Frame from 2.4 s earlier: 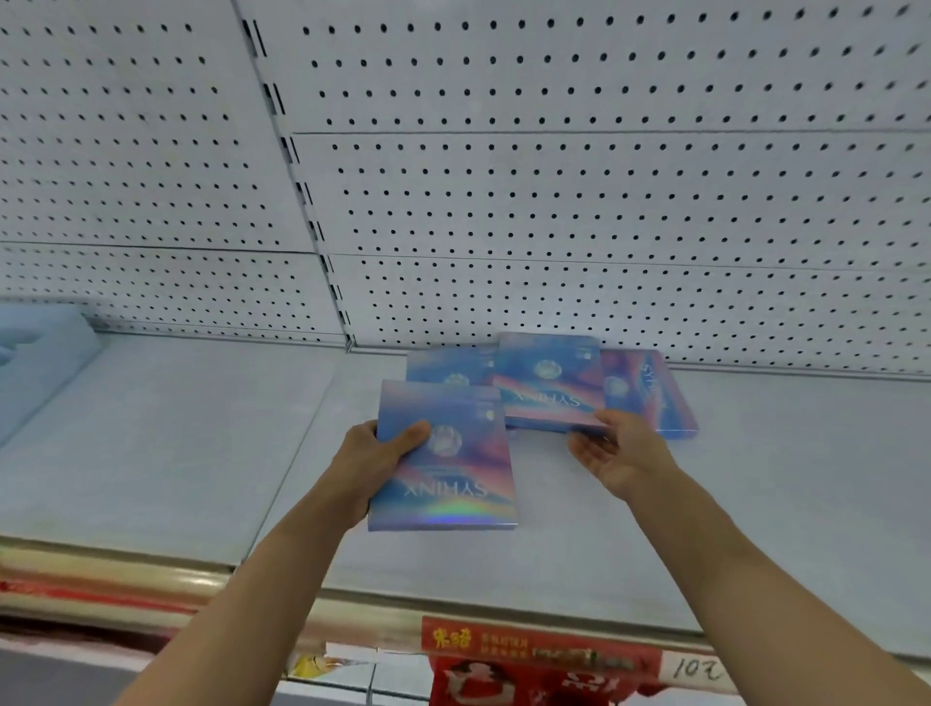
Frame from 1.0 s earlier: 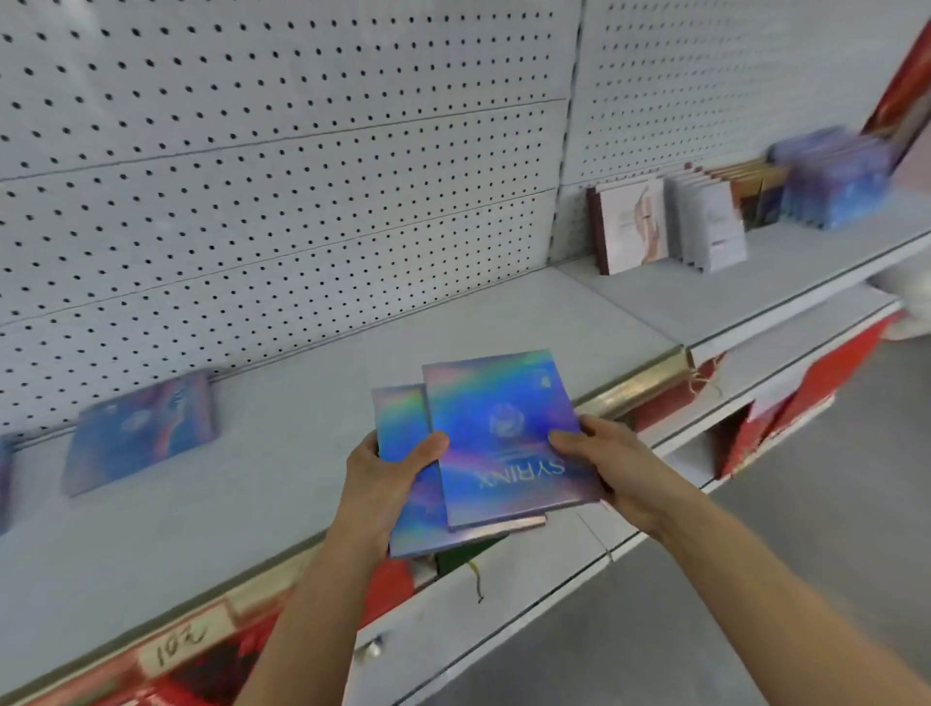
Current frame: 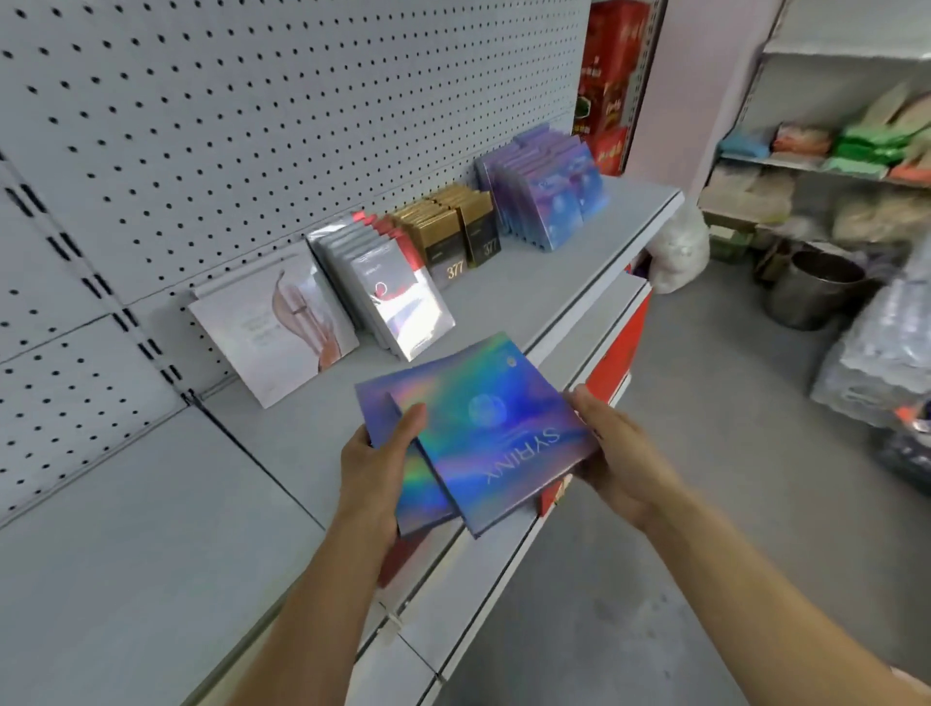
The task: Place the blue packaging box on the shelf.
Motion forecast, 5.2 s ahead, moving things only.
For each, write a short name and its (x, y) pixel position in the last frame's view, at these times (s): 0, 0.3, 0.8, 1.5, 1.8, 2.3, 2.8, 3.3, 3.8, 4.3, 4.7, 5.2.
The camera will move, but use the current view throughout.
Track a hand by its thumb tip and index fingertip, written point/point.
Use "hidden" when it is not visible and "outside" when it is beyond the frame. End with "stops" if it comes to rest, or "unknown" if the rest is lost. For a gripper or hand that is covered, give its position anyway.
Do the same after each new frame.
iridescent blue SYRINX box: (410, 459) (475, 391) (577, 289) (556, 241) (548, 231) (552, 224) (572, 197) (559, 221) (545, 224) (547, 219) (547, 219) hidden
iridescent blue SYRINX box: (492, 428) (534, 348) (652, 230) (615, 190) (592, 190) (596, 176) (597, 172) (597, 172) (597, 172) (597, 172) hidden hidden
left hand: (423, 411)/(417, 417) (494, 330)/(474, 341) (593, 250)/(573, 262) (569, 204)/(553, 204) (560, 193)/(547, 196) (577, 202)/(561, 188) (595, 152)/(560, 160) (573, 175)/(563, 156) (571, 207)/(557, 165) (630, 215)/(596, 218) (602, 327)/(564, 333) (465, 602)/(420, 613)
right hand: (567, 391)/(549, 409) (577, 356)/(568, 363) (700, 208)/(691, 210) (621, 167)/(612, 165) (594, 174)/(581, 157) (585, 167)/(574, 141) (608, 159)/(594, 158) (602, 213)/(591, 175) (605, 201)/(590, 173) (636, 211)/(618, 202) (596, 318)/(573, 309) (466, 548)/(433, 549)

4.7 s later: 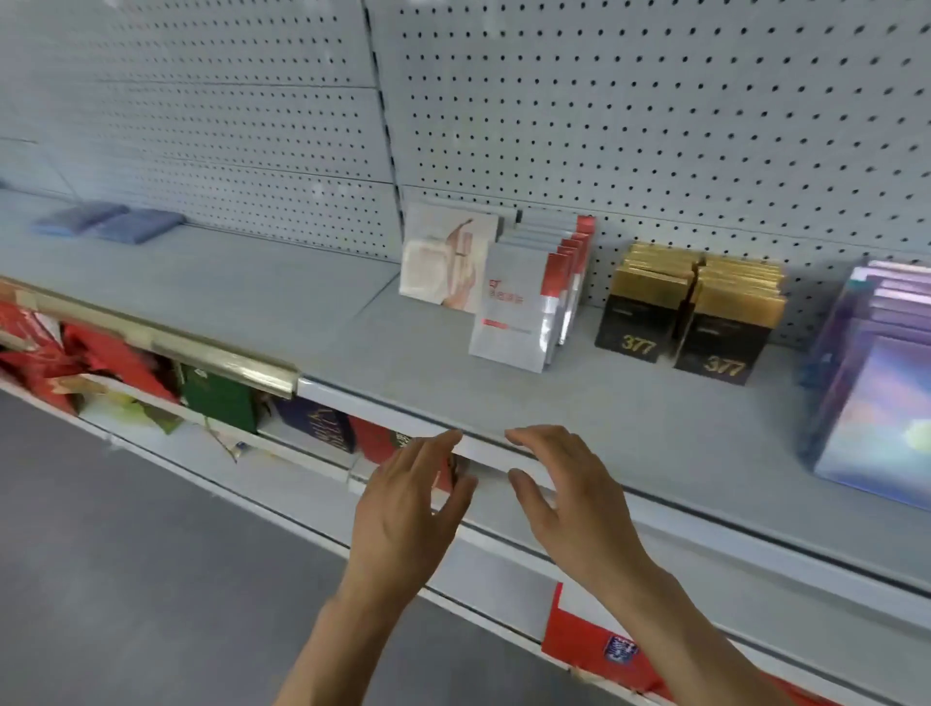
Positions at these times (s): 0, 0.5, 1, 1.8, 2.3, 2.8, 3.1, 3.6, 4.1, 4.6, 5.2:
iridescent blue SYRINX box: (80, 218) (80, 218) (80, 218) (80, 218) (81, 220) (104, 226) (92, 227) (97, 229) (135, 288) (225, 307) (424, 325)
iridescent blue SYRINX box: (138, 224) (138, 224) (138, 224) (138, 224) (136, 225) (131, 223) (128, 220) (123, 219) (137, 293) (213, 363) (448, 398)
left hand: (480, 479)/(462, 438) (152, 393)/(155, 374) (51, 289)/(58, 280) (37, 219)/(42, 214) (68, 220)/(52, 211) (83, 224)/(75, 210) (72, 216)/(77, 222) (69, 219)/(79, 222) (98, 275)/(115, 273) (183, 295)/(203, 288) (393, 307)/(406, 297)
right hand: (503, 474)/(504, 439) (191, 389)/(184, 366) (83, 294)/(79, 275) (74, 223)/(80, 212) (122, 234)/(154, 228) (121, 222)/(155, 222) (122, 221)/(135, 224) (120, 219)/(126, 219) (130, 287)/(151, 295) (220, 355)/(241, 360) (496, 390)/(498, 396)

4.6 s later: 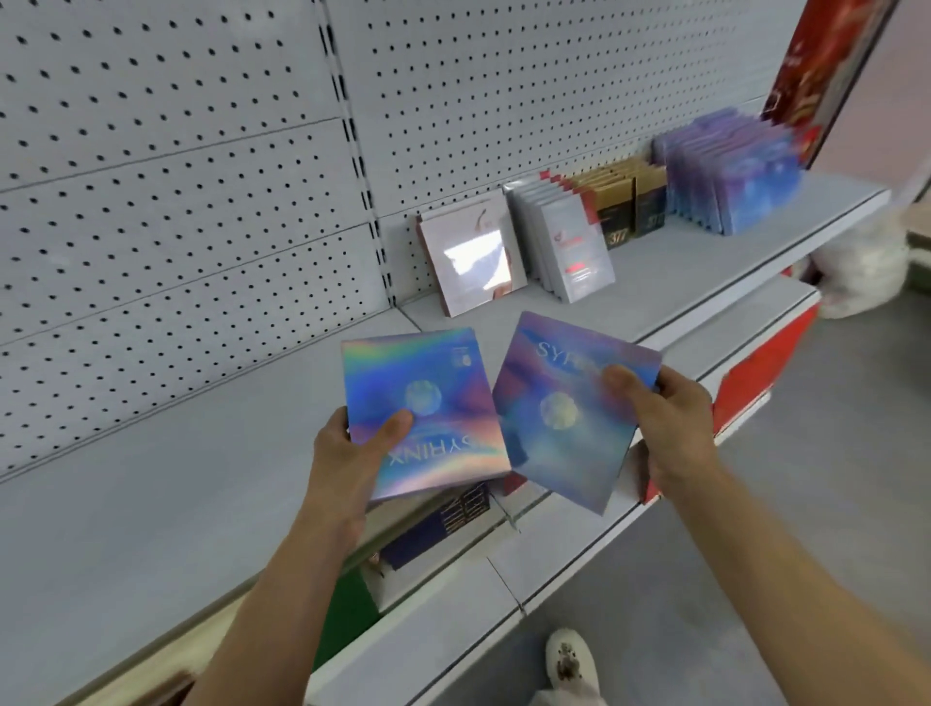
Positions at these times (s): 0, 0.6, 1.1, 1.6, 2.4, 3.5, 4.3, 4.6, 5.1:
iridescent blue SYRINX box: (748, 189) (748, 189) (748, 189) (748, 189) (748, 189) (748, 189) (748, 189) (727, 157) (720, 152)
iridescent blue SYRINX box: (783, 172) (783, 172) (783, 172) (783, 172) (783, 172) (783, 172) (783, 172) (762, 141) (759, 129)
iridescent blue SYRINX box: (423, 409) (587, 275) (668, 237) (738, 208) (730, 185) (825, 150) (779, 182) (769, 182) (764, 165)
iridescent blue SYRINX box: (570, 409) (690, 285) (755, 239) (796, 195) (758, 194) (768, 186) (745, 198) (746, 192) (734, 178)
double row of iridescent blue boxes: (716, 157) (716, 157) (716, 157) (716, 157) (716, 157) (716, 157) (716, 157) (708, 143) (703, 139)
left hand: (413, 416)/(396, 405) (579, 273)/(566, 266) (665, 234)/(648, 229) (744, 205)/(718, 210) (730, 194)/(709, 181) (779, 188)/(738, 166) (763, 208)/(721, 187) (762, 201)/(724, 181) (747, 186)/(709, 168)
right hand: (612, 369)/(611, 366) (722, 248)/(718, 255) (778, 205)/(779, 208) (808, 164)/(807, 164) (769, 166)/(770, 148) (845, 140)/(834, 136) (796, 202)/(796, 170) (785, 198)/(780, 169) (770, 170)/(772, 154)

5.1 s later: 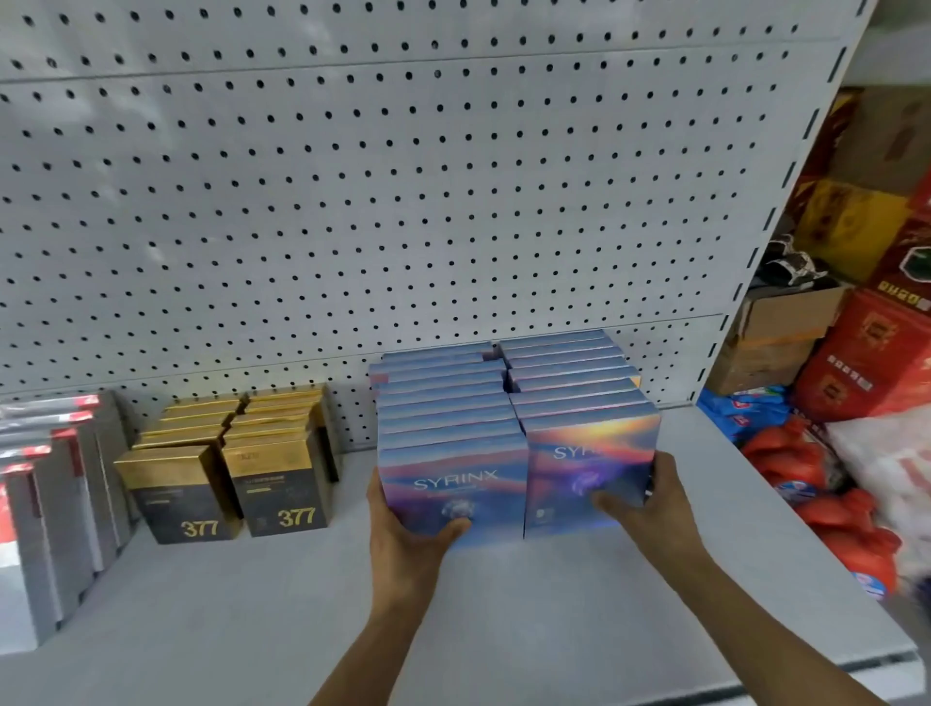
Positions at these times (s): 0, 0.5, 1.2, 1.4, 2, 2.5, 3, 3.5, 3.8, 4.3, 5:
left hand: (473, 527)/(405, 464) (399, 428)/(401, 408) (362, 369)/(411, 364) (368, 367)/(416, 364) (433, 476)/(386, 422) (479, 516)/(405, 456) (454, 500)/(458, 430) (464, 501)/(459, 437) (473, 494)/(456, 430) (368, 519)/(350, 443) (388, 472)/(389, 478)
right hand: (586, 494)/(624, 455) (586, 452)/(612, 433) (628, 342)/(595, 347) (628, 341)/(592, 347) (630, 401)/(640, 371) (576, 478)/(627, 414) (579, 483)/(584, 402) (578, 478)/(580, 416) (544, 468)/(555, 420) (393, 489)/(423, 441) (407, 462)/(432, 450)

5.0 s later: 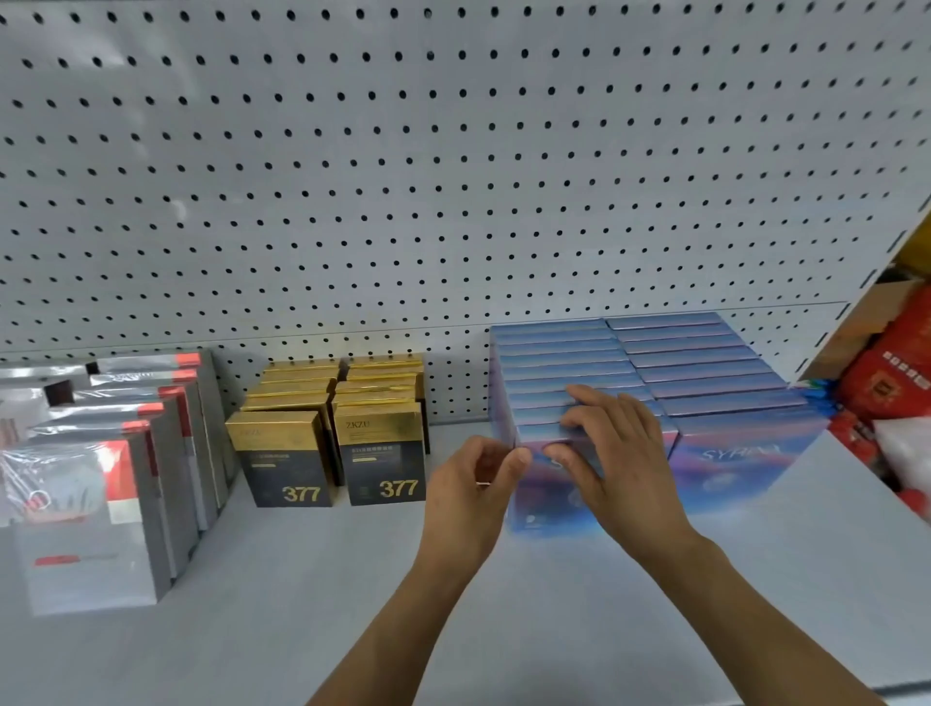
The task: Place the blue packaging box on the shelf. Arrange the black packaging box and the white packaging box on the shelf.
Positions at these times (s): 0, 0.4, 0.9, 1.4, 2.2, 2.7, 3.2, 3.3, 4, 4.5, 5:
bunch of black and gold 377 boxes: (332, 432) (332, 432) (332, 432) (332, 432) (332, 432) (332, 432) (341, 428) (347, 416) stops
left hand: (524, 451)/(517, 457) (528, 447)/(523, 460) (533, 458)/(518, 463) (552, 498)/(511, 411) (547, 491)/(511, 410) (384, 491)/(342, 412) (318, 466)/(271, 398) (324, 461)/(298, 408) (323, 460)/(292, 393) (317, 455)/(269, 378) (190, 557)/(141, 478)
right hand: (551, 442)/(566, 430) (552, 441)/(567, 438) (552, 446)/(566, 429) (559, 491)/(571, 412) (555, 476)/(567, 413) (407, 506)/(403, 447) (366, 456)/(437, 389) (366, 451)/(410, 384) (371, 451)/(403, 375) (367, 445)/(410, 370) (312, 495)/(325, 422)

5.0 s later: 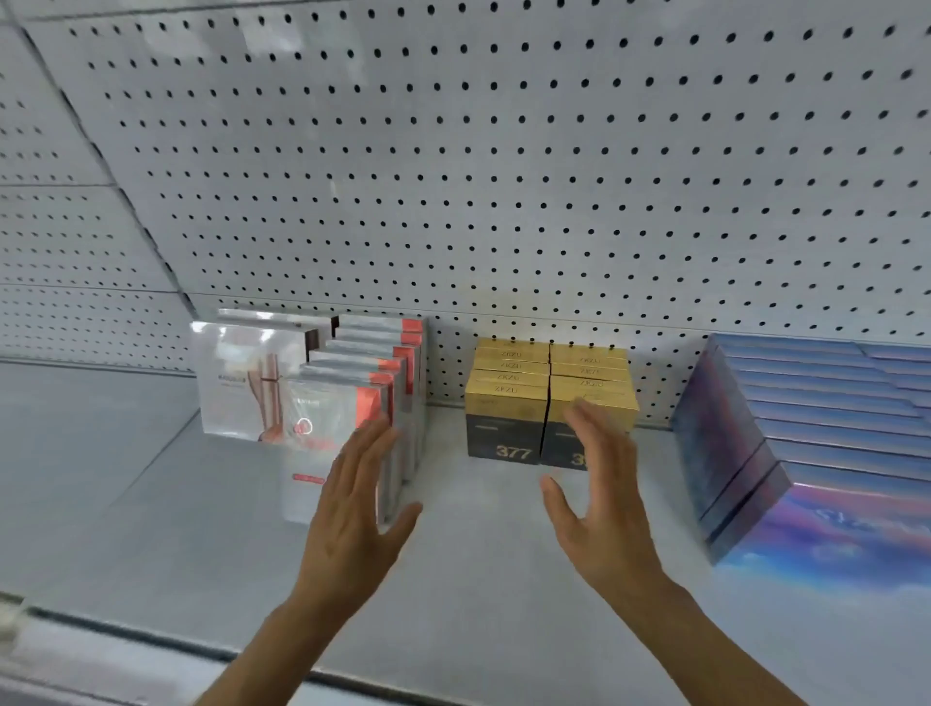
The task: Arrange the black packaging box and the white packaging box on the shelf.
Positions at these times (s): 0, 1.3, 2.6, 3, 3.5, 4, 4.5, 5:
bunch of white boxes with red corners: (354, 415) (359, 381) (357, 371) (376, 380) stops
white boxes with pink cosmetic picture: (250, 378) (250, 378) (250, 378) (249, 379) (264, 355) stops
left hand: (426, 504)/(397, 426) (356, 426)/(346, 346) (341, 406)/(296, 310) (276, 423)/(286, 316) (287, 389)/(282, 317) (304, 380)/(283, 318) stops
right hand: (543, 474)/(567, 406) (336, 414)/(386, 343) (371, 397)/(380, 323) (377, 412)/(381, 345) stops

